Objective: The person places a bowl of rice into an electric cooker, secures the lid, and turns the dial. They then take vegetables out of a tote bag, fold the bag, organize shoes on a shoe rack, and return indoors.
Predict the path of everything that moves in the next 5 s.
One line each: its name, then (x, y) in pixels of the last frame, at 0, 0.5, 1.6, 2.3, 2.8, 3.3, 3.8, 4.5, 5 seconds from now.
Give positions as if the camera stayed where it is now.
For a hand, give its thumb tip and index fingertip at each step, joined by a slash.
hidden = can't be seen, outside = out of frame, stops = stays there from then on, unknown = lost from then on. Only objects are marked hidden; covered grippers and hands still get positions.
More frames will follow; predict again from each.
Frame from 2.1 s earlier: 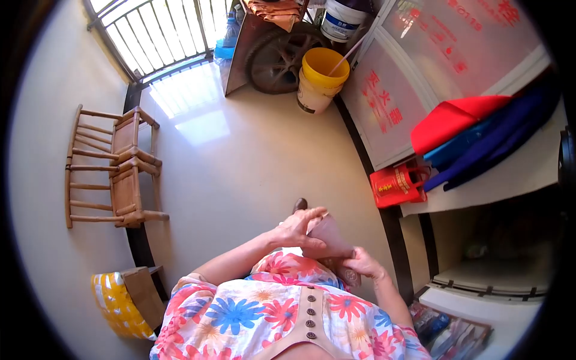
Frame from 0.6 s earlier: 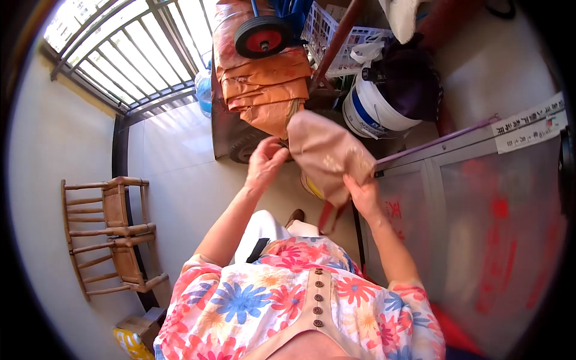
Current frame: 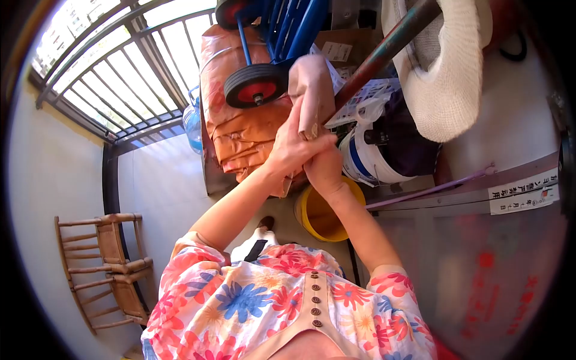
folded pinkish-beige tote bag: (311, 93) (360, 23) hidden hidden hidden hidden hidden hidden hidden
left hand: (329, 136)/(308, 95) (346, 37)/(357, 23) (308, 257)/(313, 257) (344, 352)/(342, 351) outside outside outside outside outside
right hand: (306, 142)/(312, 126) (332, 216)/(339, 201) (295, 359)/(297, 354) outside outside outside outside outside outside

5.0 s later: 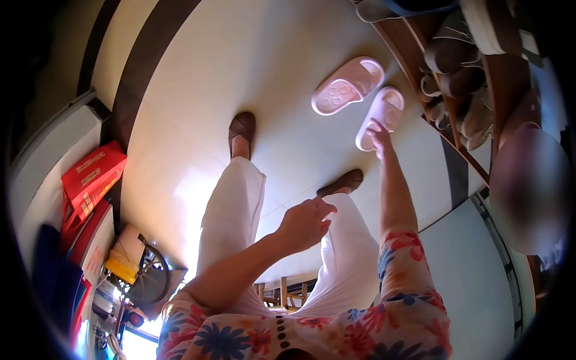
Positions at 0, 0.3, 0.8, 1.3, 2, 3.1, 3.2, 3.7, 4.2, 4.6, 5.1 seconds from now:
pair of pink slide slippers: (364, 101) (358, 99) (355, 96) (363, 145) (433, 298) (439, 334) (437, 336) (452, 340) (445, 338) (438, 334) (429, 335)
left hand: (327, 223)/(333, 212) (331, 220)/(336, 210) (328, 227)/(336, 215) (321, 204)/(321, 197) (278, 292)/(287, 278) unknown
right hand: (366, 129)/(370, 118) (361, 114)/(368, 104) (353, 91)/(356, 104) (367, 155)/(366, 161) (436, 309)/(431, 310) (437, 339)/(430, 341) (435, 340)/(428, 342) (447, 345)/(437, 350) (440, 343)/(432, 345) (433, 340)/(425, 340) (426, 339)/(417, 340)

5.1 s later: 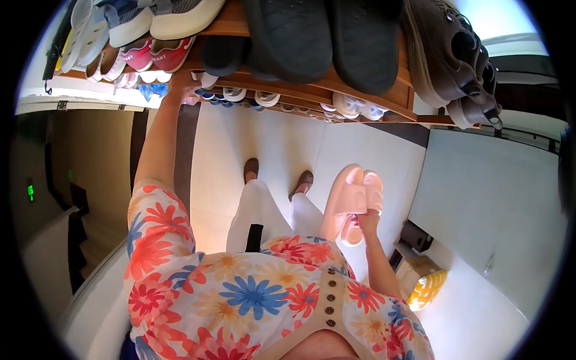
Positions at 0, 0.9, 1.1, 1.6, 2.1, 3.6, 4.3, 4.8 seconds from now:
pair of pink slide slippers: (354, 203) (367, 218) (369, 216) (347, 191) (345, 127) (341, 101) stops
pair of white sneakers: (358, 107) (361, 107) (354, 107) (258, 92) (269, 90) stops
left hand: (198, 83)/(192, 77) (373, 101)/(378, 87) (370, 96)/(372, 81) (258, 84)/(260, 75) (274, 75)/(268, 62) (235, 97)/(234, 78) (195, 77)/(195, 73) (189, 80)/(187, 75)
right hand: (357, 207)/(356, 213) (369, 221)/(368, 226) (372, 219)/(371, 224) (352, 195)/(351, 199) (352, 110)/(357, 106) (315, 120)/(314, 117) (268, 142)/(266, 141) (213, 83)/(219, 69)

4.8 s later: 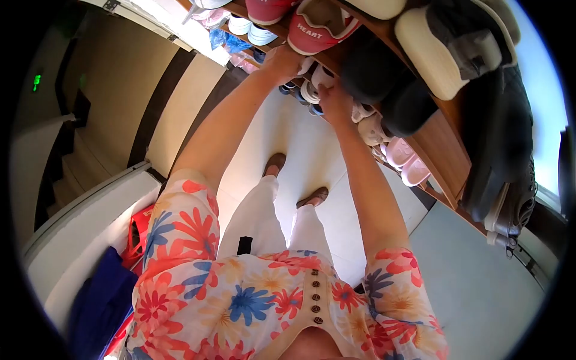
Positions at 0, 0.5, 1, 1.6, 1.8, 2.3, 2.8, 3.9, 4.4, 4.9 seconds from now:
pair of beige house slippers: (314, 72) (313, 71) (301, 58) stops
pair of black slide sandals: (500, 139) (500, 139) (500, 139) (488, 142) (494, 134) (495, 131) (501, 137) stops
left hand: (300, 66)/(299, 59) (296, 67)/(305, 56) (312, 152)/(320, 144) (516, 144)/(508, 116) (517, 139)/(513, 118) (518, 139)/(514, 108) (470, 177)/(488, 167) (287, 266)/(290, 261) (348, 251)/(349, 244) (416, 169)/(414, 159)
right hand: (321, 85)/(334, 74) (318, 83)/(331, 73) (342, 228)/(341, 220) (383, 268)/(383, 262) (382, 270)/(381, 265) (387, 262)/(387, 257) (387, 268)/(386, 264) (353, 290)/(352, 286) (387, 291)/(386, 287) (390, 292)/(389, 289)

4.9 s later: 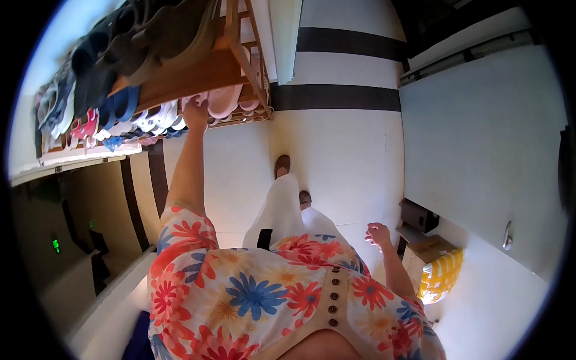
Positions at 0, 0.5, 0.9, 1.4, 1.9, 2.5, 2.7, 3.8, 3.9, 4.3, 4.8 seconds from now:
pair of pink slide slippers: (214, 102) (224, 109) (230, 108) (221, 88) stops
left hand: (205, 100)/(198, 96) (212, 76)/(201, 71) (215, 70)/(203, 66) (255, 188)/(247, 182) (292, 228)/(286, 222) (290, 272)/(285, 268) (289, 274)/(285, 269) (344, 193)/(337, 188) (343, 191)/(337, 185) (333, 176)/(327, 174) (329, 60)/(325, 60)
right hand: (369, 230)/(367, 226) (361, 215)/(360, 213) (363, 203)/(362, 201) (389, 189)/(387, 187) (400, 191)/(398, 189) (380, 226)/(378, 223) (379, 228)/(376, 224) (432, 151)/(429, 150) (432, 151)/(428, 149) (427, 136)/(424, 136) (429, 78)/(426, 80)

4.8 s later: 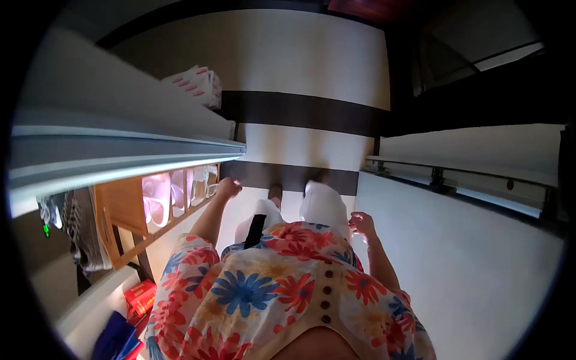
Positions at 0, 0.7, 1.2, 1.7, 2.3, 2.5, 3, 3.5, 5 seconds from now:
gray mesh door curtain panel: hidden (469, 49) (469, 49) (469, 49) (483, 51) (483, 48) (485, 26) (470, 3) outside
gray mesh door curtain panel: hidden hidden (503, 76) (503, 76) (503, 76) (503, 76) (463, 51) (499, 81) (508, 85)
left hand: (240, 188)/(239, 183) (314, 111)/(310, 110) (337, 30)/(334, 29) (394, 23)/(390, 23) (428, 15)/(426, 15) (423, 20)/(421, 20) (442, 68)/(438, 69) (465, 70)/(461, 71) (502, 73)/(500, 72)
right hand: (353, 217)/(351, 215) (411, 97)/(408, 98) (432, 80)/(430, 82) (480, 51)/(484, 57) (503, 46)/(501, 47) (505, 44)/(503, 44) (508, 35)/(506, 35) (495, 10)/(493, 10) (488, 28)/(484, 26)

